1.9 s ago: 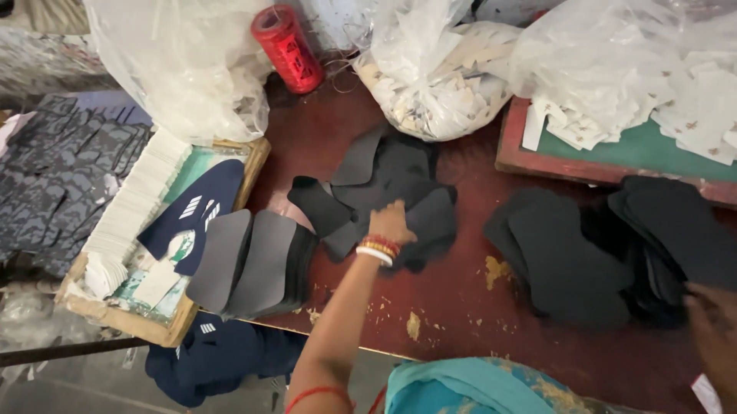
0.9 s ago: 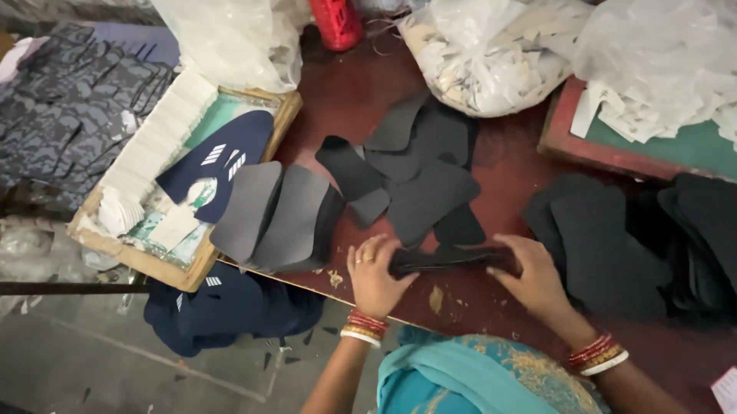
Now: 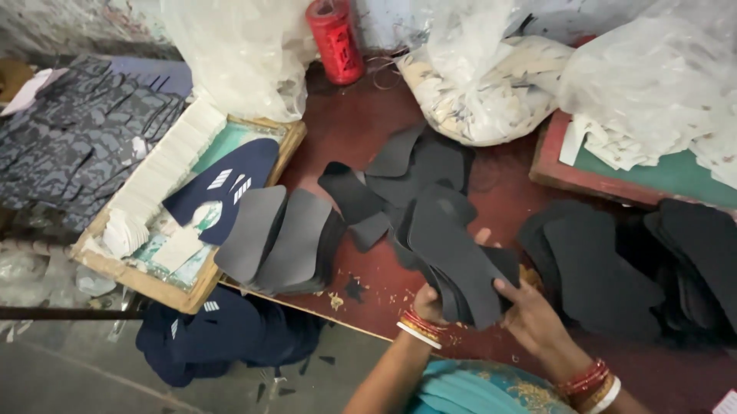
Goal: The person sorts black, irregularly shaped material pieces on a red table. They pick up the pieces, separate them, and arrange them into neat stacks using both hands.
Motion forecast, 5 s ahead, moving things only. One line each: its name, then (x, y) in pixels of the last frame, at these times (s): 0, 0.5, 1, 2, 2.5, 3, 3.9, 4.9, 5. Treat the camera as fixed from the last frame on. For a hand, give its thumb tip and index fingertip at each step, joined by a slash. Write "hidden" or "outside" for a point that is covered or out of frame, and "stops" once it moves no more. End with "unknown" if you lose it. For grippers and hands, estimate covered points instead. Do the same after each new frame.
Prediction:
bunch of black material pieces: (455, 259) (508, 256) (523, 278) (522, 270) (542, 267) (509, 269) (536, 285) (518, 284) (518, 283)
left hand: (432, 293)/(468, 229) (496, 273)/(509, 258) (519, 301)/(521, 285) (511, 286)/(517, 290) (538, 290)/(538, 277) (511, 303)/(514, 286) (536, 307)/(525, 282) (512, 297)/(501, 281) (515, 298)/(509, 285)
right hand: (497, 278)/(487, 274) (556, 294)/(568, 274) (566, 300)/(583, 285) (728, 272)/(727, 256) (576, 309)/(591, 272) (629, 283)/(632, 266) (581, 306)/(596, 279) (572, 307)/(572, 281) (575, 307)/(576, 281)

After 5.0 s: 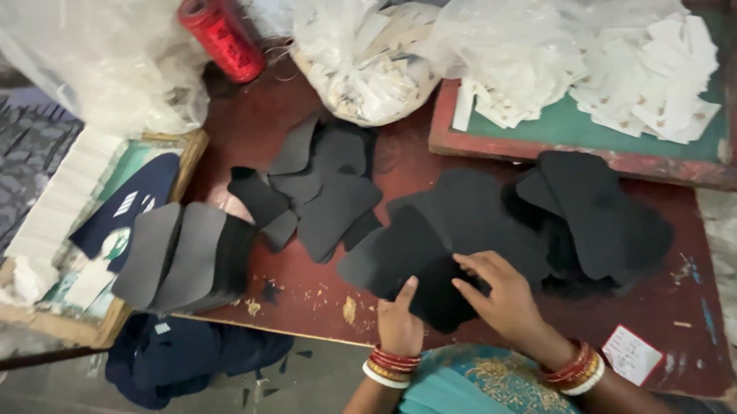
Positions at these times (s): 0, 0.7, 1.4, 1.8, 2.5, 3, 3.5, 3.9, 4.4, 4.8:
bunch of black material pieces: (411, 267) (413, 273) (396, 281) (394, 288) (399, 275) (419, 279) (432, 281) (411, 272) (494, 218) (462, 225)
left hand: (413, 281)/(412, 268) (411, 282)/(409, 264) (403, 289)/(406, 269) (383, 282)/(385, 272) (387, 270)/(407, 288) (416, 278)/(426, 278) (417, 276)/(424, 265) (407, 279)/(410, 275) (409, 256)/(409, 248) (356, 226)/(329, 206)
right hand: (458, 283)/(457, 257) (608, 220)/(603, 212) (468, 261)/(469, 258) (504, 230)/(512, 207) (512, 283)/(506, 294) (543, 261)/(534, 257) (553, 233)/(552, 219) (441, 305)/(456, 304) (543, 200)/(551, 189) (509, 218)/(510, 200)

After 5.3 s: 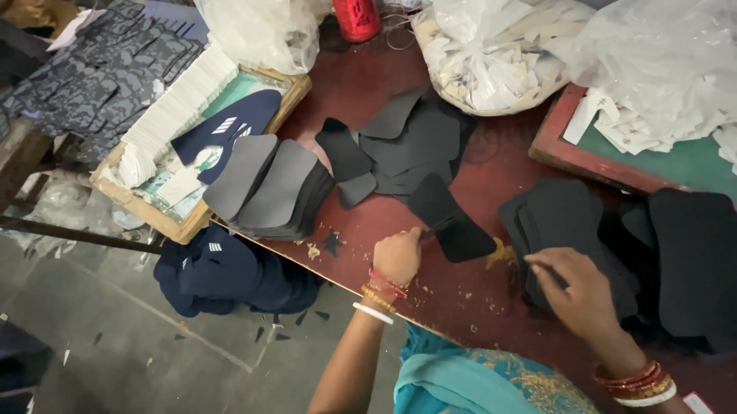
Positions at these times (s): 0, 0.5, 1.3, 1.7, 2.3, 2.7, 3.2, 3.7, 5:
small stack of black material pieces: (417, 236) (457, 289) (494, 287) (510, 296) (513, 341) (526, 294) (491, 281) (510, 272) hidden
left hand: (420, 242)/(417, 232) (440, 256)/(466, 254) (499, 291)/(514, 281) (490, 277)/(513, 265) (511, 299)/(531, 284) (510, 293)/(523, 278) (471, 263)/(501, 250) (490, 264)/(513, 252) (468, 232)/(454, 213)
right hand: (540, 266)/(536, 257) (488, 293)/(483, 253) (512, 288)/(529, 260) (517, 287)/(534, 250) (524, 290)/(504, 272) (544, 281)/(549, 259) (575, 264)/(597, 242) (580, 283)/(600, 259) (690, 264)/(709, 250)

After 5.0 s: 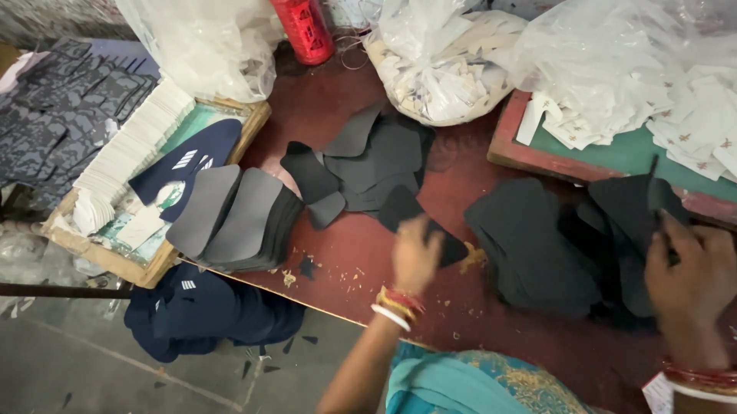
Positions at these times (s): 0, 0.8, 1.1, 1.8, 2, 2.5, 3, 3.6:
black material piece: (420, 227) (461, 250) (474, 250) (503, 243) (487, 237) (524, 230) (524, 230) hidden
black material piece: (389, 192) (389, 192) (389, 192) (389, 192) (389, 192) (367, 171) (376, 172) (450, 227)
left hand: (442, 234)/(427, 217) (484, 326)/(482, 328) (490, 332)/(481, 338) (472, 271)/(477, 251) (462, 253)/(466, 237) (416, 186)/(401, 158) (361, 179)/(375, 163) (387, 245)/(397, 218)
right hand: (645, 241)/(659, 226) (510, 274)/(500, 243) (525, 278)/(515, 257) (543, 231)/(544, 222) (541, 255)/(541, 246) (550, 235)/(553, 226) (531, 245)/(537, 235) (499, 239)/(501, 226)

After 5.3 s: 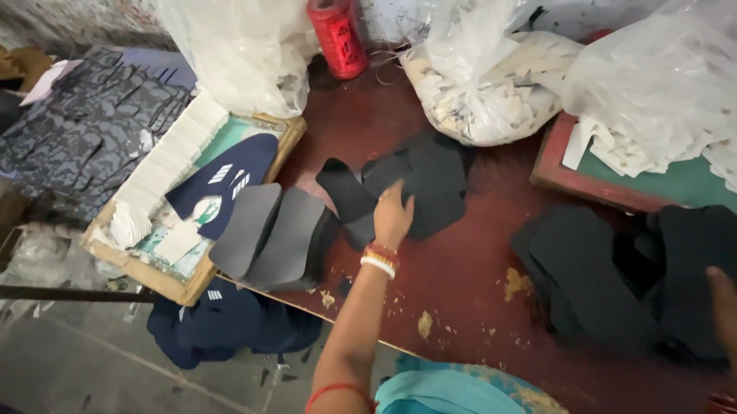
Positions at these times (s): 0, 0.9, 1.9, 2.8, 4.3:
bunch of black and grey material pieces: (420, 184) (418, 184) (424, 199) (446, 273) (460, 280)
left hand: (414, 200)/(402, 184) (419, 197)/(433, 179) (429, 180)/(445, 165) (430, 288)/(435, 277) (442, 310)/(442, 319)

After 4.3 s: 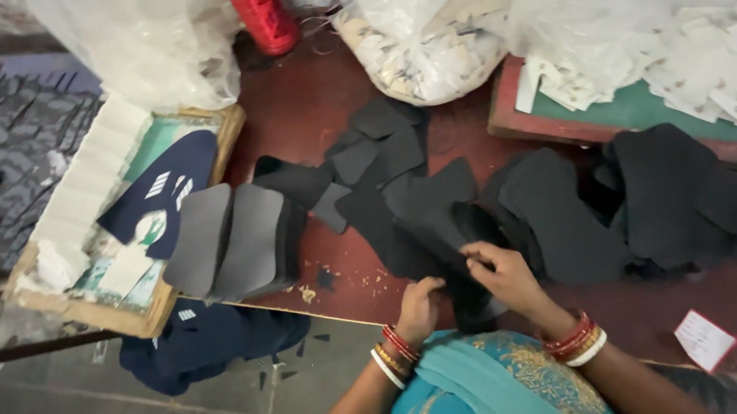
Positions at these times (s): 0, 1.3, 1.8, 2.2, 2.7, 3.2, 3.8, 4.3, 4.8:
bunch of black and grey material pieces: (449, 247) (469, 262) (456, 251) (457, 254) (460, 257) (445, 251) (450, 248) (462, 252) (462, 267)
left hand: (437, 280)/(439, 290) (443, 268)/(437, 248) (441, 269)/(431, 247) (442, 277)/(441, 250) (447, 275)/(444, 248) (433, 265)/(429, 249) (430, 267)/(424, 245) (428, 255)/(437, 239) (460, 254)/(464, 249)
right hand: (468, 269)/(463, 254) (575, 239)/(576, 219) (465, 285)/(465, 250) (464, 286)/(459, 263) (469, 272)/(465, 260) (615, 209)/(618, 192) (546, 195)/(564, 162) (483, 271)/(489, 248) (535, 236)/(532, 201)

